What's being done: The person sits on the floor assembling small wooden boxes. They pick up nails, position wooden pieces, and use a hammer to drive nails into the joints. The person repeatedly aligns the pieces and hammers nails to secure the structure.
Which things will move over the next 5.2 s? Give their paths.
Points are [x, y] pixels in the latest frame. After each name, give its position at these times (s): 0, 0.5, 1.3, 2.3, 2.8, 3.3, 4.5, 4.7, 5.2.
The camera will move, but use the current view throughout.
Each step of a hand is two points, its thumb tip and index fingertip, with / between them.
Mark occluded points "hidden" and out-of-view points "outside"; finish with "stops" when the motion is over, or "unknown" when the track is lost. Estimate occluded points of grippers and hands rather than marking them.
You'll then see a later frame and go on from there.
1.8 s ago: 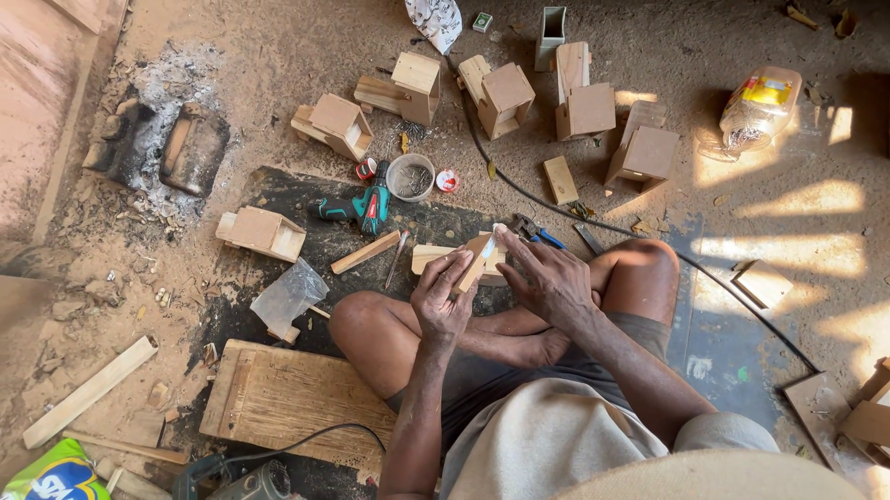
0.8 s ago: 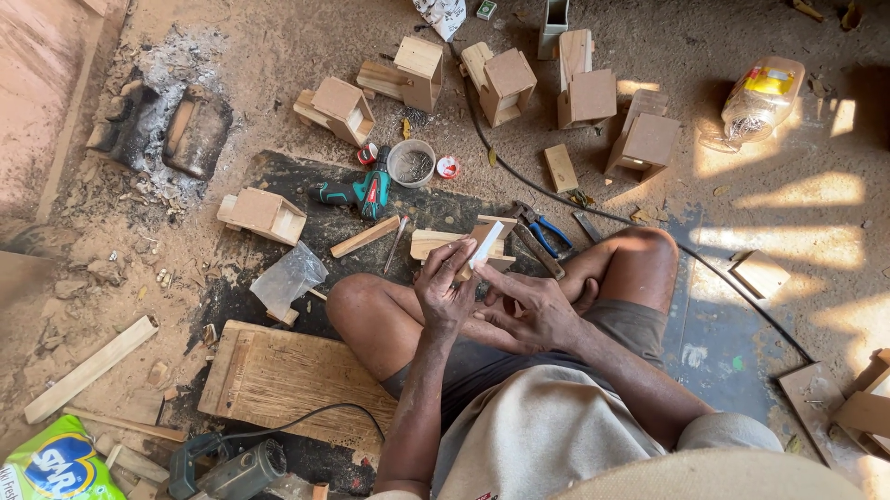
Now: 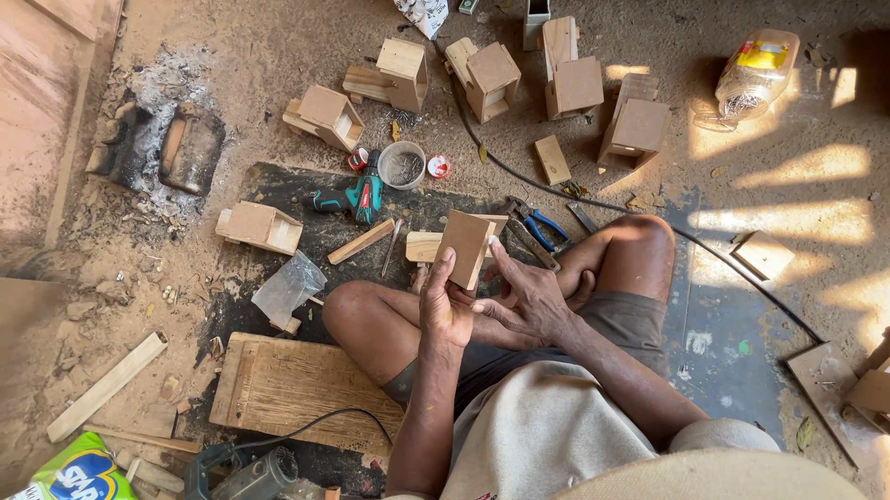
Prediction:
small square fibreboard panel: [466, 249] [463, 249] [468, 253] [465, 256] [402, 275] [411, 263] [433, 250] [429, 240] [429, 238]
left hand: [445, 256]/[443, 247] [444, 257]/[444, 250] [451, 261]/[444, 249] [448, 263]/[438, 253] [386, 280]/[386, 276] [397, 266]/[402, 260] [421, 250]/[422, 254] [415, 243]/[416, 245] [416, 241]/[418, 241]
right hand: [478, 313]/[495, 239] [485, 313]/[488, 262] [501, 306]/[501, 244] [503, 298]/[495, 255] [517, 207]/[517, 177] [486, 165]/[479, 147] [429, 150]/[435, 145] [429, 149]/[440, 146] [418, 160]/[435, 129]

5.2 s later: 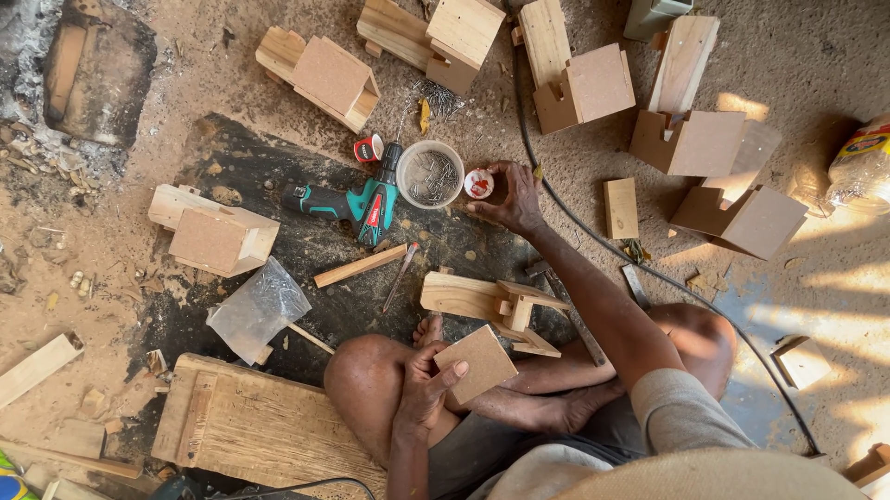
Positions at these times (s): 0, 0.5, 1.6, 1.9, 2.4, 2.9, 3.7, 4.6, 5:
small square fibreboard panel: [477, 362] [477, 361] [513, 362] [534, 357] [540, 355] [538, 352] [533, 351] [536, 356] [539, 357]
left hand: [461, 367]/[459, 358] [462, 367]/[461, 356] [503, 364]/[501, 351] [527, 358]/[523, 346] [537, 390]/[520, 342] [531, 379]/[511, 334] [525, 374]/[505, 336] [529, 363]/[502, 320] [543, 330]/[533, 316]
right hand: [462, 212]/[490, 166] [462, 204]/[484, 160] [576, 380]/[595, 336] [564, 388]/[585, 342] [565, 383]/[587, 340] [562, 377]/[592, 343] [557, 375]/[589, 342] [583, 345]/[603, 310] [572, 337]/[584, 301]

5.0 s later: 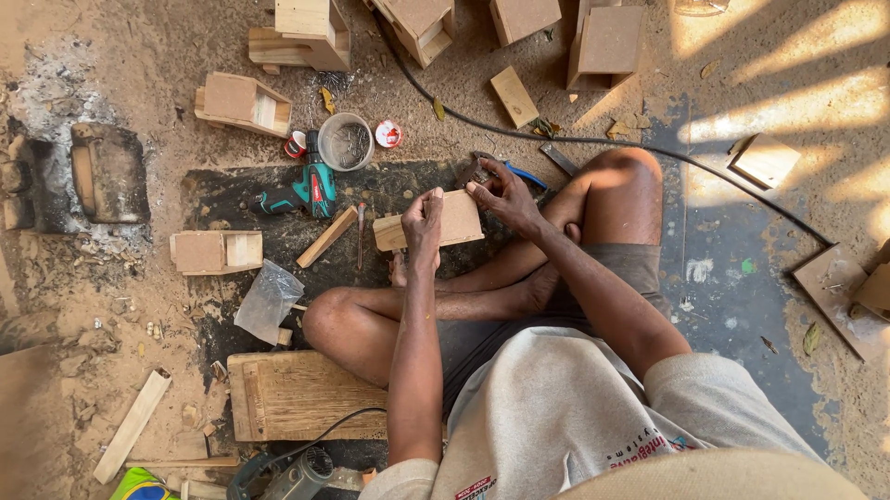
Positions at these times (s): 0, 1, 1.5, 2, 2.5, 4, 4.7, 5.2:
partly built wooden box with long base: [396, 231] [396, 230] [396, 230] [398, 230] [397, 230] [439, 194] stops
left hand: [439, 188]/[440, 188] [445, 192]/[438, 187] [448, 189]/[444, 194] [447, 187]/[444, 192] [447, 186]/[445, 190] [450, 227]/[448, 220] [448, 236]/[443, 228] [282, 256]/[278, 252]
right hand: [470, 187]/[483, 159] [473, 187]/[465, 164] [471, 184]/[464, 168] [468, 183]/[461, 175] [466, 189]/[457, 176] [463, 208]/[465, 164] [478, 203]/[494, 155] [481, 207]/[491, 151]

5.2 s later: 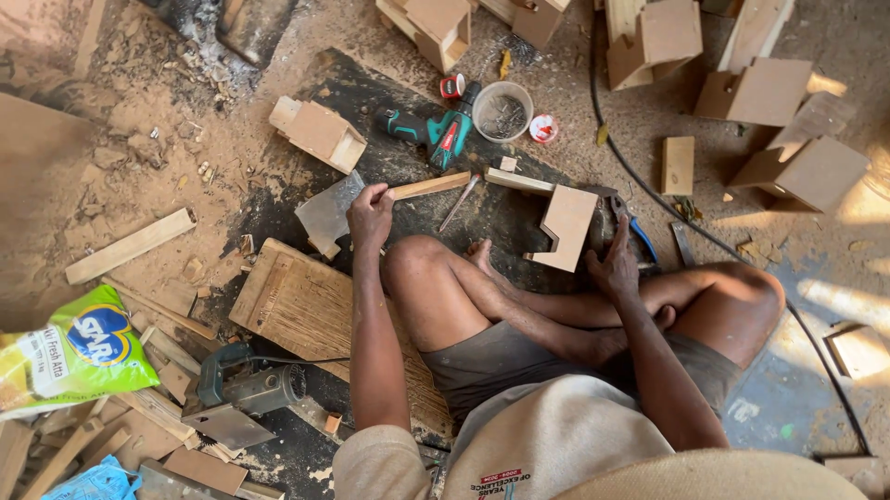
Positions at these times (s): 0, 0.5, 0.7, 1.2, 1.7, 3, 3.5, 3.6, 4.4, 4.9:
hammer with worn wooden handle: hidden hidden hidden hidden hidden [632, 271] [663, 283] [667, 281] [658, 275] [635, 276]
left hand: [392, 190]/[387, 184] [401, 192]/[393, 180] [429, 162]/[426, 148] [504, 98]/[504, 101] [509, 100]/[505, 109] [547, 273]/[554, 270] stops
right hand: [585, 252]/[628, 210] [574, 242]/[623, 200] [570, 240]/[621, 198] [572, 237]/[623, 197] [575, 239]/[624, 199] [619, 301]/[674, 281] [639, 307]/[645, 301] [643, 304]/[651, 299] [636, 299]/[649, 290] [627, 306]/[634, 289]

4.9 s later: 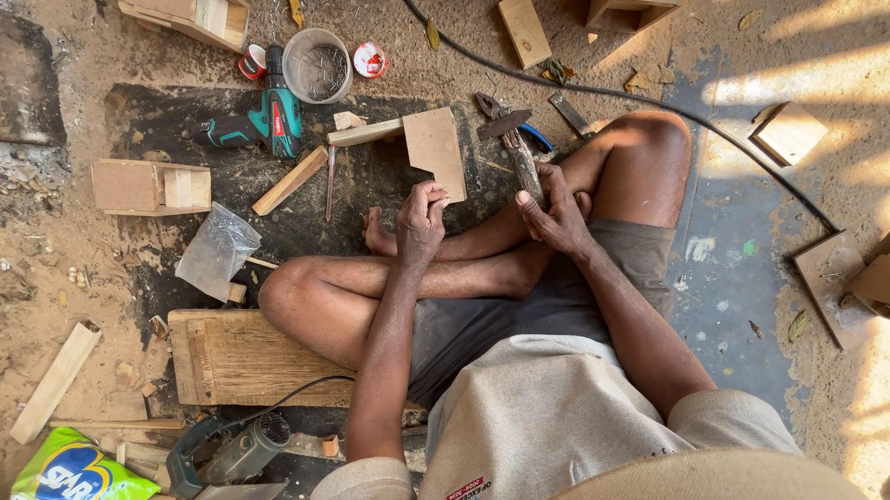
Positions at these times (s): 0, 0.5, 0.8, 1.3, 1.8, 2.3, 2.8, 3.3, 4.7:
hammer with worn wooden handle: [519, 158] [504, 190] [486, 209] [483, 204] [481, 205] [484, 203] [480, 210] [493, 208] [481, 207]
right hand: [524, 194]/[527, 171] [517, 230]/[527, 182] [512, 244]/[508, 201] [513, 243]/[508, 200] [513, 241]/[508, 198] [511, 241]/[509, 198] [510, 247]/[505, 203] [512, 244]/[514, 200] [514, 241]/[511, 199]

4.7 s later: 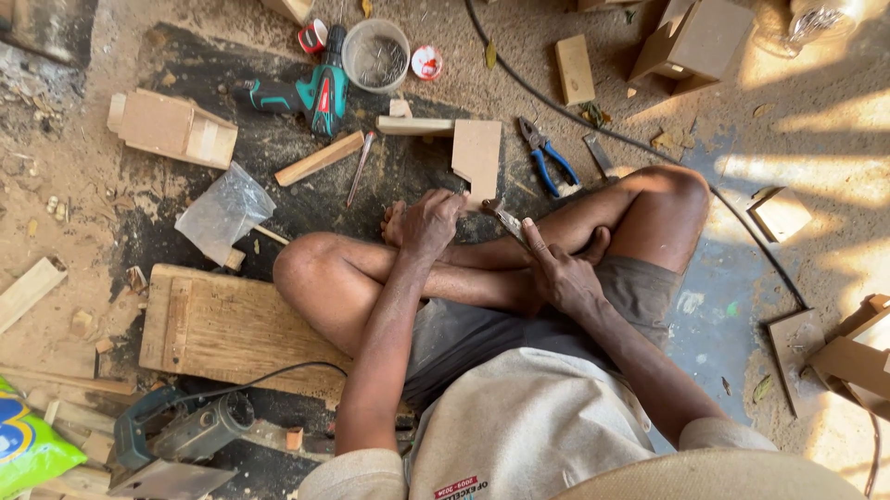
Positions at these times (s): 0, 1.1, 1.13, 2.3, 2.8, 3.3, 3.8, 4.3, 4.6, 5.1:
hammer with worn wooden handle: [510, 224] [512, 221] [507, 222] [526, 193] [525, 182] [524, 180] [524, 180] [528, 179] [533, 187] [538, 203]
left hand: [461, 204]/[461, 205] [459, 203]/[463, 198] [458, 201]/[464, 197] [448, 166]/[447, 148] [404, 14]/[406, 12] [384, 50]/[385, 50] [389, 47]/[391, 49] [407, 110]/[409, 117] [430, 178]/[424, 174] [443, 210]/[434, 189]
right hand: [534, 262]/[542, 222] [539, 263]/[534, 226] [540, 265]/[534, 226] [534, 231]/[548, 187] [532, 215]/[543, 174] [531, 212]/[542, 173] [530, 212]/[542, 174] [534, 215]/[545, 176] [539, 224]/[552, 186] [544, 242]/[556, 203]

